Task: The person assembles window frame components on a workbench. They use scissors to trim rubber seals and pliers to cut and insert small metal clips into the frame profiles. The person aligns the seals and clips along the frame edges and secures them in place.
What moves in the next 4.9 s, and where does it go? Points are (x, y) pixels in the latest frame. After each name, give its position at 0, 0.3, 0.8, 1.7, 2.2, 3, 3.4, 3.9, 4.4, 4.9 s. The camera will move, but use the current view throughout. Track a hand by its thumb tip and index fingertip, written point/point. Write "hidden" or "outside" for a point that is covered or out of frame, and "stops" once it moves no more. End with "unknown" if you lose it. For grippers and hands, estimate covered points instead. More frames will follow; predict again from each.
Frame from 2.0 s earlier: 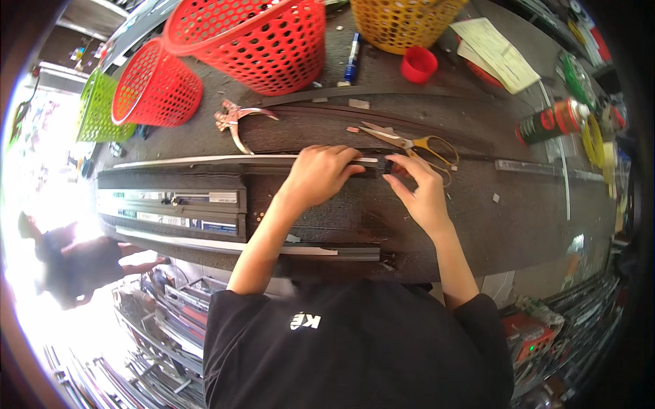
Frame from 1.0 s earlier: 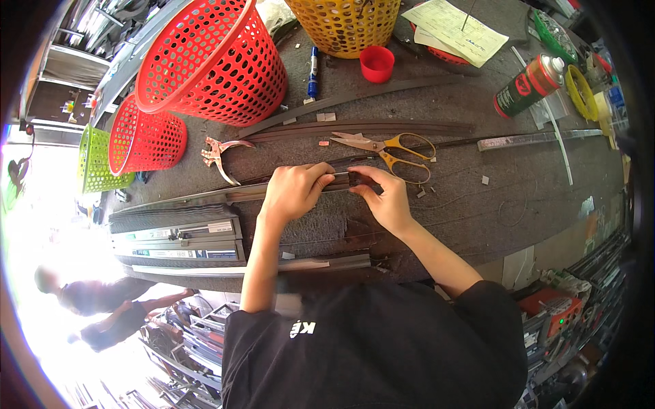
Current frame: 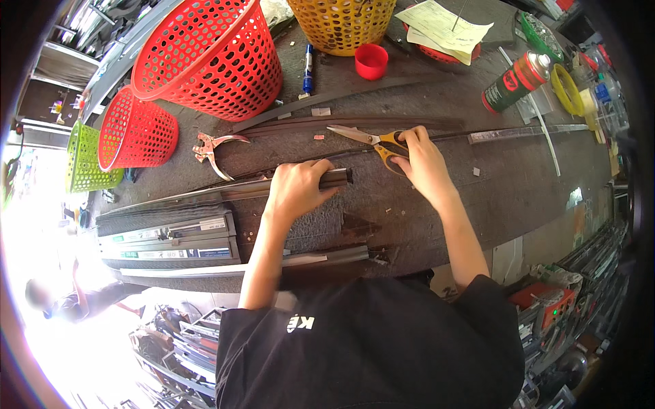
yellow-handled scissors: (377, 140) (433, 136) (356, 184) (417, 170) (409, 115) (407, 106) stops
small black plastic end cap: (349, 176) (349, 172) (344, 168) (334, 189) (334, 189) (390, 173) (419, 170) (429, 169) (376, 176) (347, 174)
left hand: (340, 191)/(326, 170) (331, 187)/(321, 169) (328, 179)/(315, 164) (322, 178)/(308, 164) (319, 178)/(308, 168) (321, 178)/(310, 168) (319, 178)/(309, 168) (322, 179)/(310, 168) (322, 184)/(311, 170) (318, 191)/(313, 170)
right hand: (398, 159)/(402, 139) (416, 162)/(418, 169) (349, 206)/(351, 229) (423, 189)/(432, 178) (421, 126)/(428, 111) (388, 160)/(377, 170) (419, 149)/(405, 167) (420, 178)/(417, 151) (371, 188)/(362, 157) (346, 186)/(343, 159)

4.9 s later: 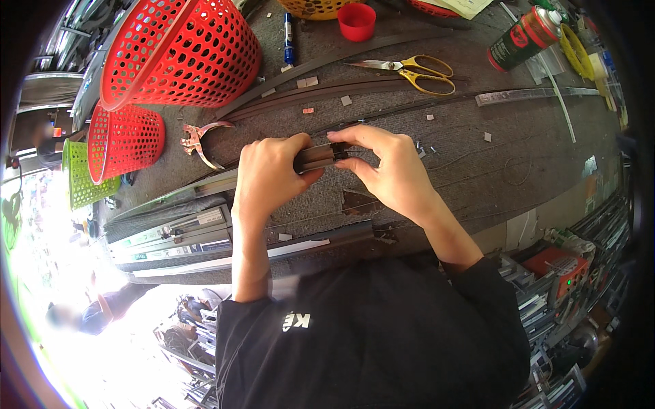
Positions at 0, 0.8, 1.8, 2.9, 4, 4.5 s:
yellow-handled scissors: (401, 66) (401, 66) (401, 66) (401, 66) (404, 155) (344, 171)
small black plastic end cap: (340, 151) (336, 152) (338, 165) (337, 165) (330, 146) (324, 145)
left hand: (313, 170)/(304, 149) (311, 171)/(301, 152) (310, 179)/(303, 160) (310, 183)/(306, 159) (307, 161)/(294, 147) (305, 159)/(292, 146)
right hand: (341, 164)/(334, 134) (337, 167)/(329, 134) (345, 174)/(322, 150) (340, 187)/(319, 151) (392, 163)/(387, 163) (334, 216)/(342, 220)

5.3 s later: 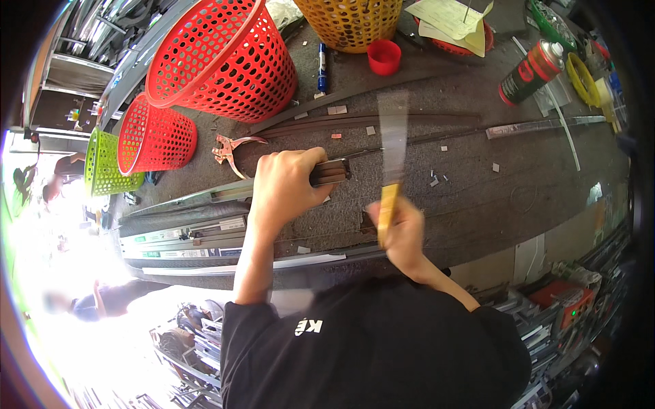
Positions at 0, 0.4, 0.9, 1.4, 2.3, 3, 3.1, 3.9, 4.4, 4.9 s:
yellow-handled scissors: (391, 179) (353, 200) (411, 149) (453, 132) (467, 98) (197, 213) (198, 212) (183, 225) (169, 237) (167, 237)
long grey aluminium frame profile: (225, 192) (223, 191) (222, 194) (238, 177) (210, 183) stops
small black plastic end cap: (346, 169) (338, 168) (342, 172) (357, 174) (348, 199) hidden hidden hidden hidden hidden
left hand: (325, 180)/(316, 171) (321, 179)/(314, 169) (329, 186)/(317, 166) (352, 182)/(340, 159) (290, 231)/(255, 229) (204, 239)/(180, 233) (213, 224)/(186, 213) (168, 237)/(156, 226) (169, 245)/(154, 230) (164, 245)/(152, 234)
right hand: (377, 209)/(371, 210) (356, 220)/(355, 218) (384, 179)/(376, 178) (452, 161)/(454, 162) (461, 107)/(466, 92) (219, 215)/(228, 216) (217, 209)/(225, 212) (200, 226)/(200, 213) (191, 234)/(199, 223) (285, 151)/(296, 120)

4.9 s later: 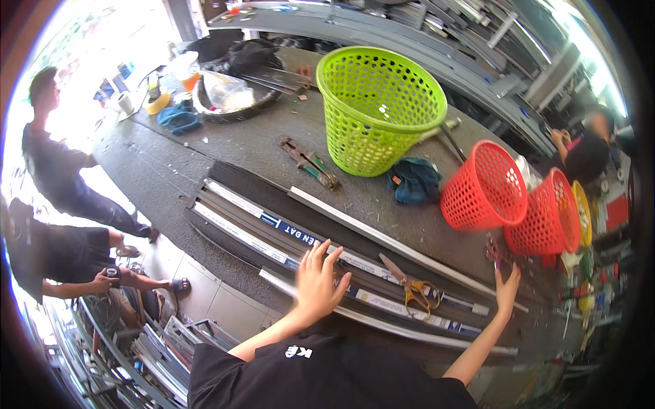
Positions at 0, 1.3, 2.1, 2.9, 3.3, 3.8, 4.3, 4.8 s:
metal pliers with curved handles: (497, 256) (504, 266) (265, 246) (249, 217) (242, 224) (244, 223) (267, 205) (286, 148)
left hand: (346, 274)/(338, 247) (337, 267)/(333, 246) (273, 226)/(288, 242) (250, 173)/(253, 170) (253, 173)/(255, 170) (254, 174)/(256, 170) (246, 175)/(250, 171) (244, 170)/(242, 154)
right hand: (496, 273)/(513, 262) (506, 292)/(527, 271) (267, 236)/(304, 185) (230, 217)/(259, 186) (227, 222)/(255, 188) (228, 217)/(259, 186) (237, 199)/(259, 173) (271, 126)/(299, 103)

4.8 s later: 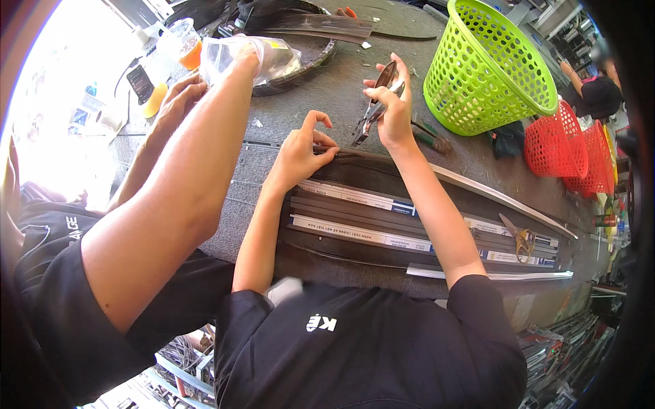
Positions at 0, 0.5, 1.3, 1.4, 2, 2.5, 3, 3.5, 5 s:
metal pliers with curved handles: (372, 110) (353, 116) (353, 119) (353, 120) (355, 123) (352, 129) (350, 125) (348, 123) hidden
left hand: (334, 150)/(326, 130) (335, 145)/(321, 123) (338, 146)/(322, 132) (339, 145)/(323, 131) (340, 146)/(326, 128) (334, 149)/(331, 147) (335, 144)/(333, 143) (334, 144)/(332, 142) (300, 164)/(296, 161)
right hand: (371, 89)/(390, 55) (347, 90)/(360, 56) (352, 88)/(359, 63) (352, 87)/(358, 62) (357, 94)/(368, 68) (361, 95)/(364, 71) (355, 92)/(357, 70) (352, 87)/(354, 70) (441, 184)/(437, 207)

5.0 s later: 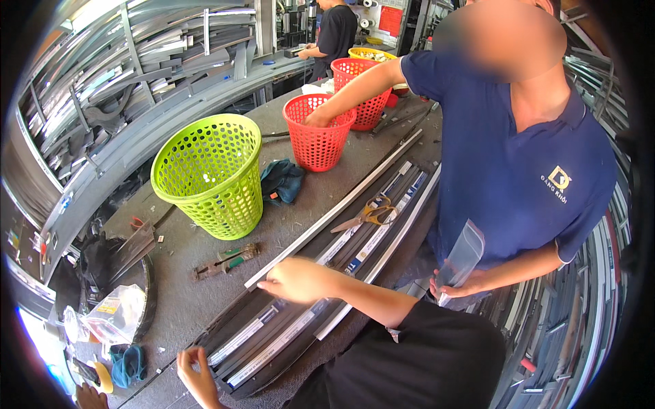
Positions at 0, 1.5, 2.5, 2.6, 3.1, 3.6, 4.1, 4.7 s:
metal pliers with curved handles: hidden (306, 289) (306, 294) (305, 294) (300, 285) (291, 288) (276, 255) (279, 251)
left hand: (202, 352)/(199, 351) (269, 382)/(282, 386) (266, 385)/(275, 387) (266, 384)/(276, 386) (271, 379)/(282, 376) (273, 381)/(286, 378) (273, 381)/(288, 382) (137, 311)/(137, 317)
right hand: (259, 286)/(280, 293) (338, 278)/(288, 264) (328, 271)/(276, 272) (329, 271)/(278, 271) (325, 264)/(281, 260) (304, 264)/(274, 264) (289, 263)/(280, 246) (289, 262)/(284, 247)

